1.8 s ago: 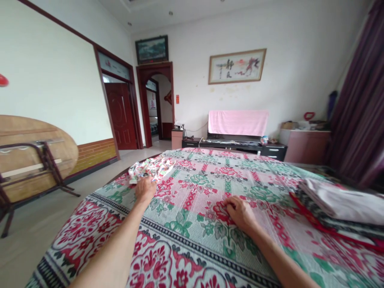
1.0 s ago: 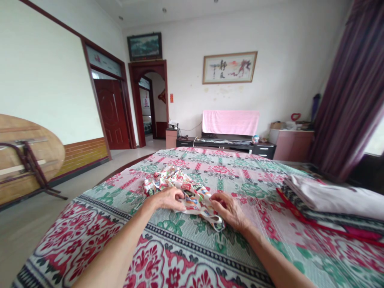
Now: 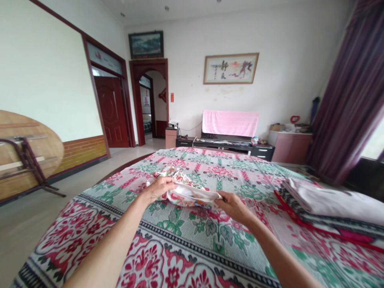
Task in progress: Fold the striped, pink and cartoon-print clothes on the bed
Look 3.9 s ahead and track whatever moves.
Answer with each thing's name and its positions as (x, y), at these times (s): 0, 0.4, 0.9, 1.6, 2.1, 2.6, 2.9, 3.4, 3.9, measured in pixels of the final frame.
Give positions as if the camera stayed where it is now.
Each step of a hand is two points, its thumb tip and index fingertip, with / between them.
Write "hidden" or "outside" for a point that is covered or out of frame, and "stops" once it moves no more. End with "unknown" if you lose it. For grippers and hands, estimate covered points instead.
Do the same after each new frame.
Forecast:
cartoon-print shirt: (183, 190) (186, 192) (193, 189) (204, 177) (205, 174) (209, 198) (208, 212) (208, 214) (208, 219)
left hand: (178, 186)/(178, 188) (176, 202)/(182, 197) (175, 187)/(174, 190) (175, 144)/(173, 149) unknown
right hand: (217, 200)/(218, 205) (219, 189)/(221, 197) (236, 182)/(233, 188) (248, 173)/(243, 169) (270, 147)/(260, 144) (259, 174)/(254, 170) (256, 196)/(250, 182) (258, 202)/(250, 192) (258, 204)/(254, 204)

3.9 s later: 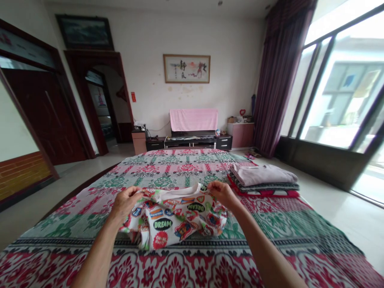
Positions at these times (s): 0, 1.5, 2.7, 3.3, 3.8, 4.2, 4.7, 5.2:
cartoon-print shirt: (175, 215) (174, 212) (169, 174) (175, 163) (167, 173) (171, 175) (180, 178) (184, 181)
left hand: (143, 193)/(142, 193) (142, 186)/(140, 186) (141, 165)/(141, 164) (115, 121)/(115, 120) (113, 122)/(113, 120) unknown
right hand: (211, 190)/(209, 191) (209, 183)/(210, 185) (215, 137)/(212, 137) (215, 123)/(212, 128) (218, 129)/(212, 132) (221, 129)/(215, 132) (230, 126)/(225, 126) (229, 134)/(224, 134)

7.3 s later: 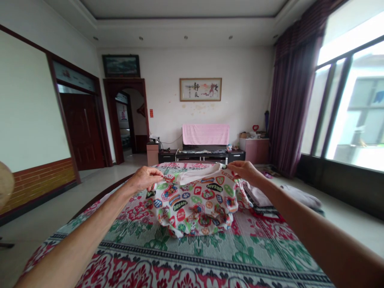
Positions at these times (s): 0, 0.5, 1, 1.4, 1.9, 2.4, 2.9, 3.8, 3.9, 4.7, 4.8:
cartoon-print shirt: (193, 201) (189, 199) (187, 199) (193, 177) (192, 180) (192, 182) (145, 159) (191, 217) (190, 218) (188, 212) (188, 211)
left hand: (165, 179)/(163, 179) (158, 169)/(156, 169) (157, 169)/(154, 170) (160, 146)/(159, 146) unknown
right hand: (226, 167)/(227, 170) (220, 178)/(223, 179) (221, 176)/(223, 181) (231, 135)/(228, 138) unknown

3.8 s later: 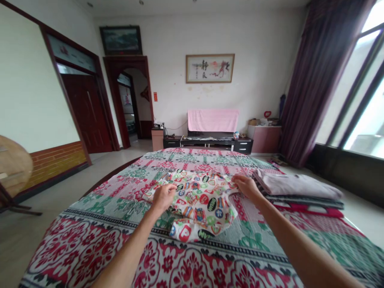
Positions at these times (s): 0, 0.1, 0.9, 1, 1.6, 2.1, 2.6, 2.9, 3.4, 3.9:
cartoon-print shirt: (197, 202) (196, 202) (194, 196) (194, 195) (194, 193) (195, 193) (194, 191) (195, 189) (196, 193) (197, 192)
left hand: (174, 191)/(178, 190) (160, 190)/(163, 188) (149, 197)/(151, 192) (150, 197)/(152, 193) (151, 197)/(154, 195) (176, 193)/(178, 193) (193, 203)/(194, 204) (197, 205)/(200, 202) (155, 197)/(154, 198) (152, 196)/(153, 199)
right hand: (233, 181)/(231, 179) (224, 189)/(221, 189) (199, 222)/(191, 225) (205, 211)/(202, 217) (223, 193)/(220, 194) (216, 198)/(216, 197) (203, 214)/(207, 218) (201, 212)/(203, 205) (217, 192)/(218, 197) (222, 195)/(220, 196)

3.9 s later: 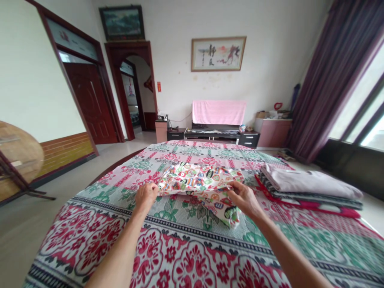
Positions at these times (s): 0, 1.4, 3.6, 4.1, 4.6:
cartoon-print shirt: (201, 186) (198, 185) (219, 127) (201, 172) (212, 140)
left hand: (156, 187)/(157, 190) (151, 180)/(154, 175) (157, 79)/(160, 74) (174, 124)/(173, 121) unknown
right hand: (228, 190)/(225, 190) (225, 199)/(221, 196) (353, 32)/(349, 43) (255, 107)/(257, 106) (271, 111)/(262, 109)

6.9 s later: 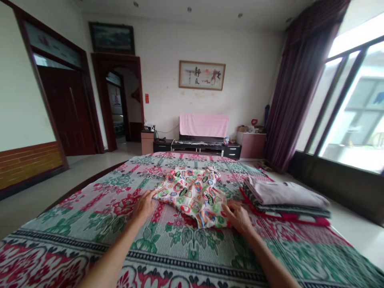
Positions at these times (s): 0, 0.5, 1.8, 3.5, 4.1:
left hand: (151, 200)/(156, 190) (160, 203)/(161, 193) (151, 200)/(156, 198) unknown
right hand: (224, 205)/(224, 211) (224, 208)/(226, 211) (226, 210)/(222, 191) (228, 227)/(219, 209) (226, 215)/(221, 203)

